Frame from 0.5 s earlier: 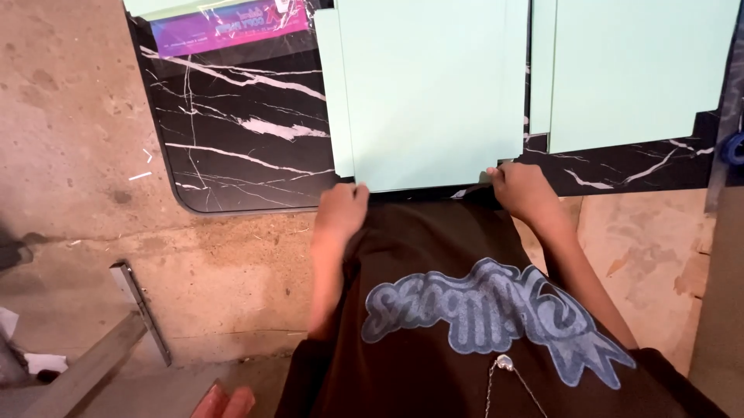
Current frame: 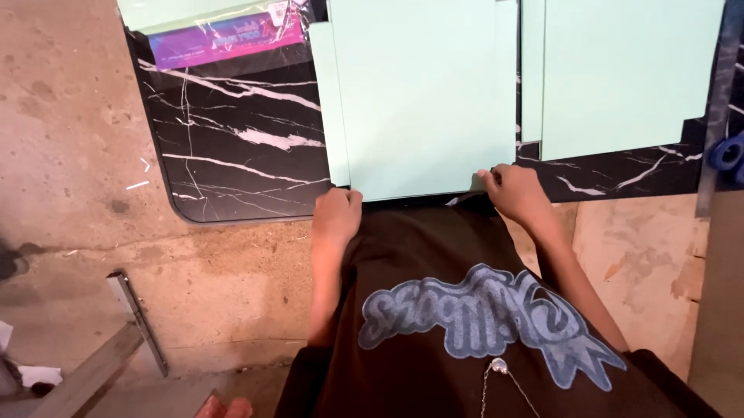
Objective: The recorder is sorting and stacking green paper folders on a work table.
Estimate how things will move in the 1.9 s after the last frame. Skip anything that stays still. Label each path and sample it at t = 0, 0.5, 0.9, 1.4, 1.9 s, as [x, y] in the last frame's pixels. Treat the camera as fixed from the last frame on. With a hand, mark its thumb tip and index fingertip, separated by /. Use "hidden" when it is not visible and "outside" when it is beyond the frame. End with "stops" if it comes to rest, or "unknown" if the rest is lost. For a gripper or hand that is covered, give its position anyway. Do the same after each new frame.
light green notched paper folder: [628, 63] [628, 63] [585, 71] [589, 71] [735, 38]
left hand: [355, 188]/[353, 205] [399, 161]/[400, 163] [565, 96]/[509, 70] [532, 80]/[504, 74] [581, 69]/[585, 39]
right hand: [482, 171]/[496, 183] [638, 117]/[677, 106] [635, 106]/[642, 120] [622, 106]/[638, 104] [689, 103]/[721, 75]

